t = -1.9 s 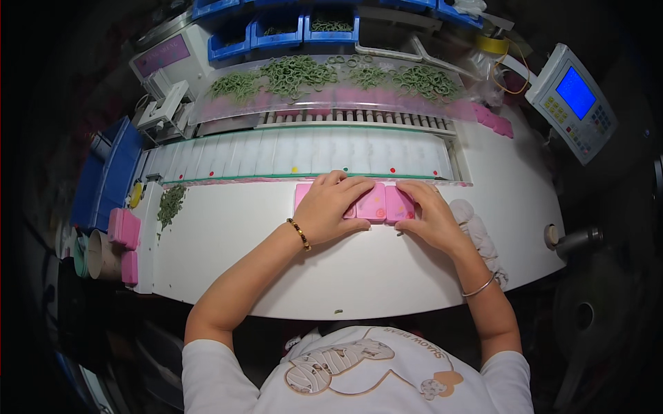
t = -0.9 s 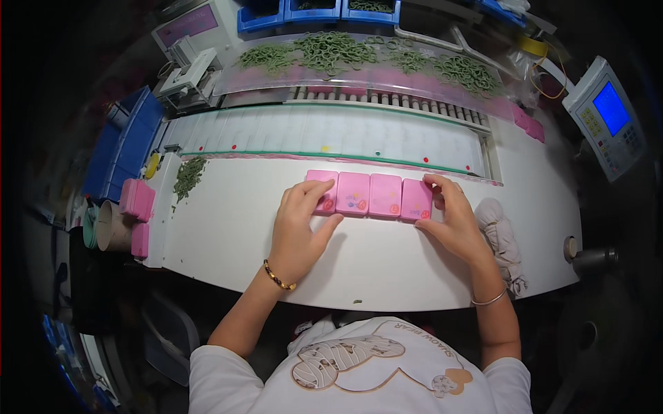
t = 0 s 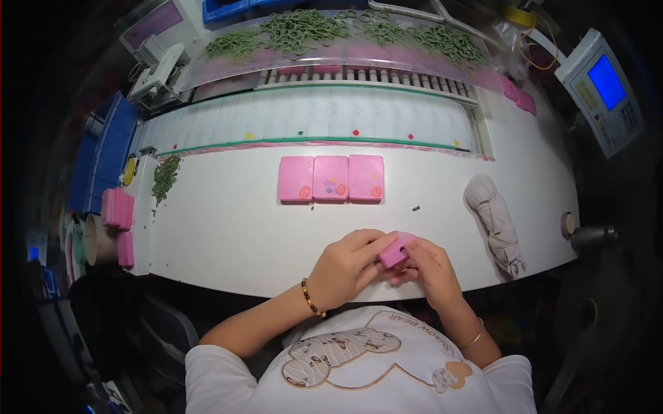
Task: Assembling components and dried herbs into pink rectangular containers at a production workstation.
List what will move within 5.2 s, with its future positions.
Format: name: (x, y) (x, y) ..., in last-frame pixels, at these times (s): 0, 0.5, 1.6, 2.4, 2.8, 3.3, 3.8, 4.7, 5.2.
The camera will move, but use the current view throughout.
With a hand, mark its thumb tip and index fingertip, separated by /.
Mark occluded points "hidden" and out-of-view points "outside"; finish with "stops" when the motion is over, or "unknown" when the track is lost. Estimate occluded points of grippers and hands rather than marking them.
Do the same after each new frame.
pink rectangular mold: (396, 250) (393, 247) (354, 237) (368, 245) (365, 238) (368, 283) (371, 267) stops
small green molded piece: hidden hidden (350, 220) (365, 239) (366, 252) (390, 224) (390, 232) (394, 229) (384, 226)
left hand: (377, 262)/(394, 233) (387, 267)/(392, 230) (336, 177)/(366, 198) (350, 198)/(368, 207) (347, 185)/(376, 205) (383, 236)/(392, 244) (376, 242)/(378, 237) (378, 243)/(379, 229) (379, 240)/(378, 237)
right hand: (409, 241)/(393, 254) (407, 247)/(388, 249) (368, 284)/(362, 277) (374, 245)/(376, 228) (380, 257)/(380, 251) (401, 255)/(397, 245) (398, 245)/(400, 239) (387, 240)/(379, 224) (386, 231)/(381, 214)

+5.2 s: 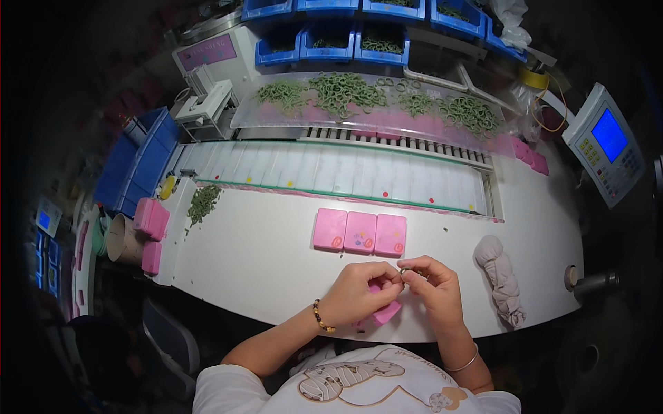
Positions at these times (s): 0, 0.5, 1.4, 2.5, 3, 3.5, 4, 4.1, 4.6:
pink rectangular mold: (384, 309) (402, 101) (395, 264) (387, 286) (375, 278) (400, 301) (405, 303) stops
knotted white cloth pouch: (500, 279) (500, 279) (500, 279) (412, 294) (442, 286) (465, 285) stops
left hand: (397, 286)/(396, 283) (418, 66)/(414, 75) (387, 216)/(422, 242) (374, 240)/(398, 241) (352, 243)/(385, 244) (386, 258)/(411, 269) (392, 263)/(411, 271) (396, 267)/(409, 278) (398, 266)/(406, 281)
right hand: (403, 279)/(400, 264) (424, 268)/(427, 246) (430, 293)/(426, 273) (418, 304)/(396, 283) (441, 297)/(426, 270) (405, 294)/(408, 272) (400, 297)/(408, 273) (401, 295)/(408, 272) (409, 282)/(409, 274)

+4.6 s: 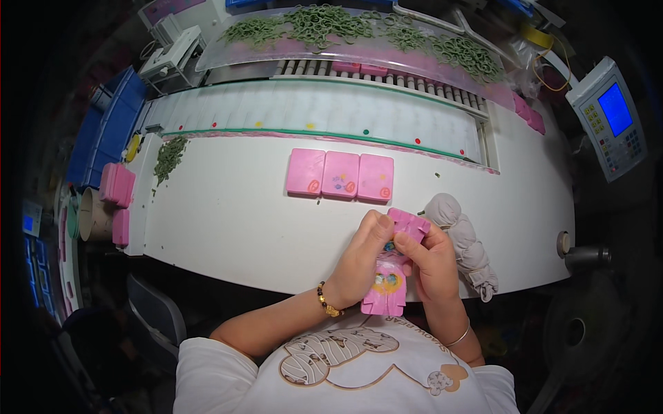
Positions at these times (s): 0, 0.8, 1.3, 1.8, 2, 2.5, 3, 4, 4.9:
pink rectangular mold: (394, 262) (406, 254) (399, 254) (399, 250) (394, 237) (394, 242) (370, 204) (220, 94) (220, 94)
pink rectangular mold: (375, 178) (375, 178) (375, 178) (375, 178) (375, 178) (375, 178) (375, 178) (391, 214) (385, 248)
left hand: (384, 217)/(393, 234) (386, 237)/(391, 234) (379, 242)/(383, 231) (381, 244)/(388, 228) (373, 236)/(383, 226) (379, 242)/(385, 224) (376, 228)/(362, 198) (381, 233)/(389, 207) (381, 243)/(384, 226)
right hand: (398, 236)/(396, 227) (399, 245)/(401, 230) (407, 243)/(403, 225) (407, 253)/(407, 238) (410, 245)/(402, 229) (392, 254)/(405, 235) (385, 213)/(392, 185) (398, 244)/(406, 215) (397, 254)/(378, 254)

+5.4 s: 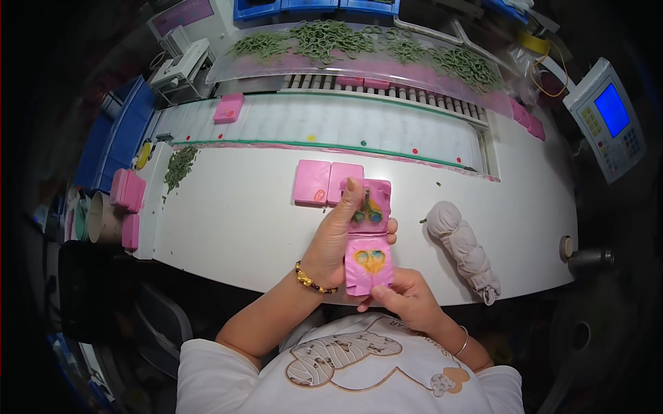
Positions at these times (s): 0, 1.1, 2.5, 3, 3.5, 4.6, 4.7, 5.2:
pink rectangular mold: (368, 237) (369, 240) (370, 259) (371, 268) (343, 169) (387, 216) (377, 216) (379, 241)
knotted white cloth pouch: (464, 249) (464, 249) (464, 249) (464, 249) (464, 249) (464, 249) (464, 249) (467, 226)
small green molded piece: (367, 211) (374, 250) (392, 226) (394, 218) hidden hidden hidden hidden
left hand: (345, 177)/(380, 197) (355, 184)/(380, 208) (381, 239)/(377, 236) (389, 234)/(389, 236) (377, 142)/(368, 145) (366, 162)/(405, 193) (355, 160)/(398, 191) (365, 184)/(399, 210)
right hand: (376, 286)/(359, 285) (383, 260)/(392, 250) (400, 230)/(398, 230) (403, 222)/(399, 223) (415, 222)/(408, 219) (377, 274)/(368, 248) (391, 274)/(382, 248) (456, 236)/(461, 196)

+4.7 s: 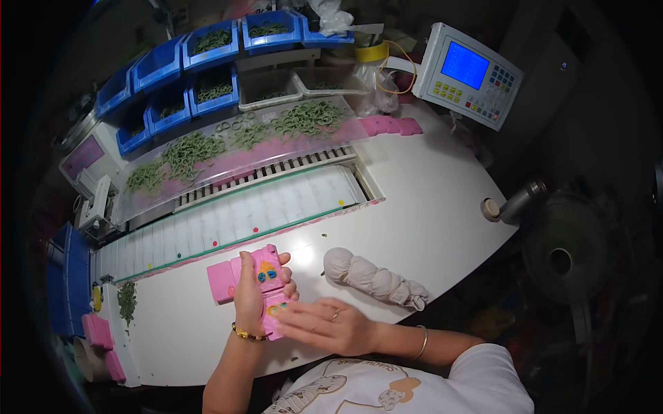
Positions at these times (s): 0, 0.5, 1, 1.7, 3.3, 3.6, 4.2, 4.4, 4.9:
pink rectangular mold: (271, 291) (288, 308) (279, 311) (301, 321) (304, 326) (298, 321) (298, 307) (297, 309) (292, 296)
knotted white cloth pouch: (374, 278) (351, 262) (324, 293) (363, 274) stops
left hand: (243, 251)/(287, 260) (258, 267)/(299, 273) (247, 275)/(285, 275) (268, 285)/(298, 286) (277, 296)/(301, 302) (271, 293)/(298, 292) (298, 311)/(294, 297) (305, 315)/(293, 303) (314, 316)/(287, 301)
right hand: (310, 328)/(286, 314) (348, 274)/(330, 242) (315, 310)/(283, 291) (298, 317)/(297, 296) (308, 306)/(302, 294) (313, 298)/(300, 284) (311, 313)/(313, 294) (311, 315)/(313, 295) (304, 303)/(309, 282)

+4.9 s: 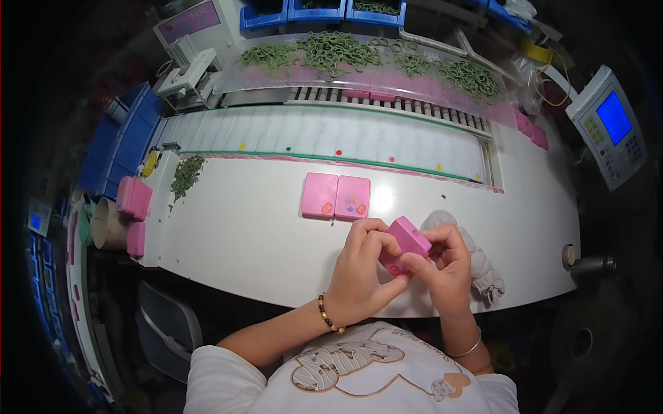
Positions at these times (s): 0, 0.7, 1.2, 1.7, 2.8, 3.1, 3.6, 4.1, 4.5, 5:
pink rectangular mold: (406, 245) (328, 119) (284, 117) stops
pink rectangular mold: (352, 198) (352, 198) (352, 198) (352, 198) (378, 255) (381, 261) (380, 259) (378, 242) (362, 251) (375, 259)
small green molded piece: hidden hidden hidden hidden hidden hidden hidden (365, 223) (357, 236) (370, 254)
left hand: (407, 273)/(393, 247) (338, 131)/(317, 120) (289, 164)/(277, 175) (278, 178)/(266, 197) (370, 265)/(380, 238) (376, 277)/(385, 241) (377, 258)/(378, 240) (338, 194)/(361, 195) (345, 195)/(367, 220) (354, 213)/(368, 217)
right hand: (409, 256)/(424, 238) (546, 199)/(550, 190) (595, 166)/(603, 162) (590, 168)/(599, 163) (390, 262)/(379, 266) (386, 256)/(374, 266) (393, 262)/(376, 263) (404, 280)/(382, 272) (380, 299)/(378, 290) (376, 256)/(381, 233)

